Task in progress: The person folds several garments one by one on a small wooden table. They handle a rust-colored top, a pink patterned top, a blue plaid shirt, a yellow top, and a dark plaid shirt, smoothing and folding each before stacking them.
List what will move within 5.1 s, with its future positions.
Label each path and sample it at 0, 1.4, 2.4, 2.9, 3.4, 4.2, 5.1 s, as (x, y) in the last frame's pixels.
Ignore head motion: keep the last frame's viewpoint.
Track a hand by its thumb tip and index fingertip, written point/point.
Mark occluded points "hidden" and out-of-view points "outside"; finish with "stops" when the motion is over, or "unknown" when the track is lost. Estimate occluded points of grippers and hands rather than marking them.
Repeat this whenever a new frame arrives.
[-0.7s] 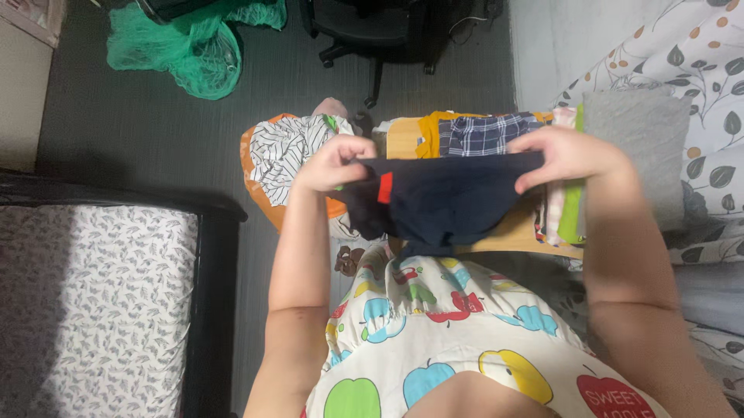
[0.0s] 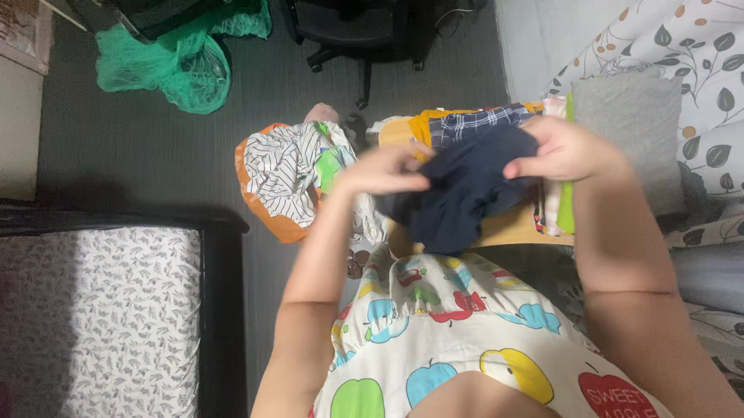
navy shorts with gray waistband: (463, 192) (448, 210) (420, 193) (489, 189) (471, 143) (448, 125) (467, 132)
left hand: (419, 183)/(426, 159) (363, 188)/(356, 179) (387, 160)/(388, 173) (390, 223)/(391, 211) (338, 156)/(318, 129) (272, 109)/(292, 129) (277, 118)/(269, 136)
right hand: (512, 175)/(506, 170) (511, 220)/(501, 214) (487, 203)/(467, 187) (652, 138)/(638, 139) (583, 140)/(593, 134) (620, 104)/(604, 105) (649, 81)/(673, 70)

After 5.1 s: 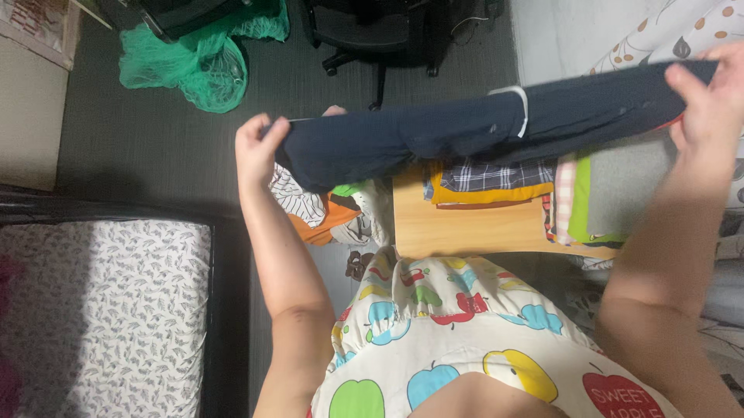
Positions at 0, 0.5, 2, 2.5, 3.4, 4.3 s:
navy shorts with gray waistband: (477, 130) (419, 159) (491, 174) (517, 133) (470, 148) (517, 179)
left hand: (286, 114)/(278, 131) (450, 144)/(415, 112) (412, 111)/(409, 103) (433, 209)/(424, 191) (479, 175)/(478, 145) (368, 214)/(344, 202)
right hand: (667, 80)/(693, 69) (450, 119)/(444, 113) (580, 130)/(588, 90) (606, 198)/(611, 164) (483, 164)/(486, 136) (376, 194)/(372, 181)

